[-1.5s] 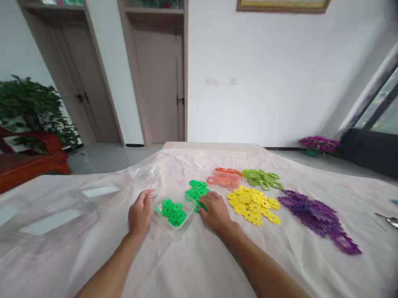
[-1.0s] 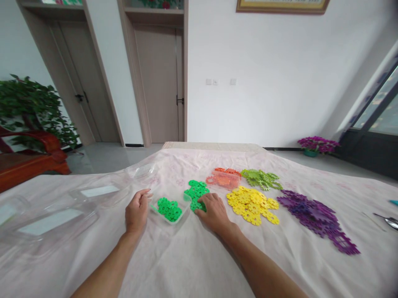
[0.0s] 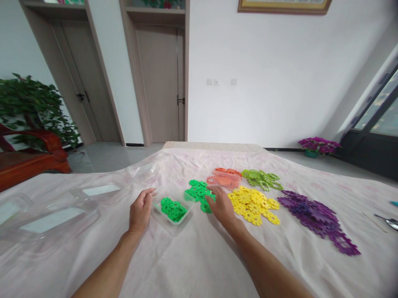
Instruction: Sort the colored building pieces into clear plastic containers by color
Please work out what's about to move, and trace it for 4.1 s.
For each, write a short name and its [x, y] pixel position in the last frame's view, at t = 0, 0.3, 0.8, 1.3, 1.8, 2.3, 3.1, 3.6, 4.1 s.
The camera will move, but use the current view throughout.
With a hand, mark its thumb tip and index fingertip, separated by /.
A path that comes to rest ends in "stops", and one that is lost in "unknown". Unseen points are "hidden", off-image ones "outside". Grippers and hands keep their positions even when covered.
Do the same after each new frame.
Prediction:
green gear piece: [206, 208] [207, 205] [209, 203] [209, 199] [193, 194] hidden hidden hidden hidden
right hand: [208, 196]/[206, 190] [204, 208]/[208, 194] [206, 208]/[210, 197] [208, 203]/[212, 202] [195, 196]/[194, 190] [200, 204]/[200, 193] [207, 191]/[206, 189] [204, 196]/[195, 188] [192, 199]/[186, 193]

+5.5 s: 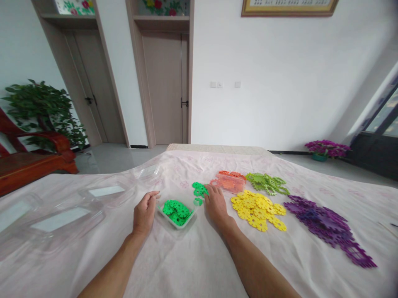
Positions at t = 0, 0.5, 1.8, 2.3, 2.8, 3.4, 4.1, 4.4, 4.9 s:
bunch of green gear pieces: hidden hidden hidden hidden [197, 188] [196, 188] [205, 186] [189, 190] hidden
right hand: [205, 193]/[202, 187] [202, 197]/[204, 188] [211, 193]/[207, 188] [207, 190]/[204, 183] [203, 196]/[202, 185] [190, 195]/[191, 189] [208, 190]/[204, 188] [194, 193]/[189, 188] [206, 200]/[210, 195]

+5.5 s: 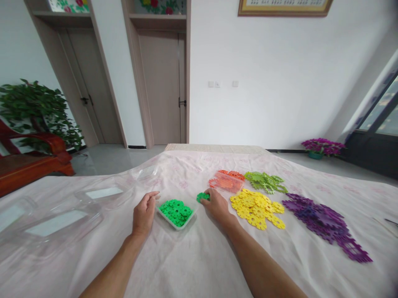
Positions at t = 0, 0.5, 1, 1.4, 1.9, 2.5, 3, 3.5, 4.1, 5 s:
clear plastic lid: [228, 181] [228, 181] [228, 181] [225, 178] [189, 188] [178, 206] [178, 208] stops
bunch of green gear pieces: [203, 197] [189, 193] hidden hidden hidden hidden hidden hidden hidden hidden
left hand: [154, 197]/[157, 194] [154, 197]/[158, 193] [156, 198]/[161, 196] [156, 199]/[161, 204] [155, 199]/[162, 199] [159, 200]/[162, 194] stops
right hand: [203, 200]/[205, 196] [190, 194]/[190, 189] [226, 193]/[227, 179] [235, 188]/[230, 182] [206, 184]/[201, 188] [198, 197]/[194, 197] [193, 195]/[191, 200] [198, 193]/[193, 202] [196, 196]/[191, 200] [198, 197]/[191, 202]

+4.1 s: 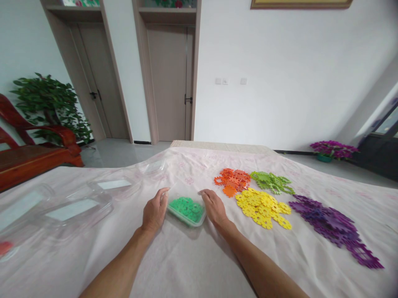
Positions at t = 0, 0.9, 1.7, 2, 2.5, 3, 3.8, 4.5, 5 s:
left hand: [165, 194]/[169, 190] [163, 194]/[168, 190] [163, 195]/[169, 189] [163, 192]/[168, 190] [164, 192]/[168, 189] [164, 191]/[169, 189] [167, 191]/[169, 195] [168, 191]/[161, 201] [168, 189]/[162, 202]

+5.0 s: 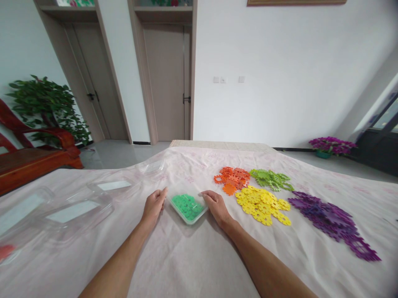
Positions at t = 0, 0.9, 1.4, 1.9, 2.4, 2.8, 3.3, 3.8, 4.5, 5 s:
left hand: [168, 189]/[162, 202] [167, 191]/[163, 201] [168, 192]/[162, 202] [168, 192]/[162, 202] [169, 194]/[162, 204] [169, 194]/[162, 202] [168, 192]/[171, 195] stops
right hand: [204, 196]/[199, 198] [203, 194]/[200, 198] [203, 194]/[199, 199] [203, 194]/[199, 198] [202, 194]/[198, 199] [202, 195]/[199, 200] [203, 195]/[211, 205] [204, 194]/[212, 204] [207, 195]/[207, 205] [206, 194]/[208, 206]

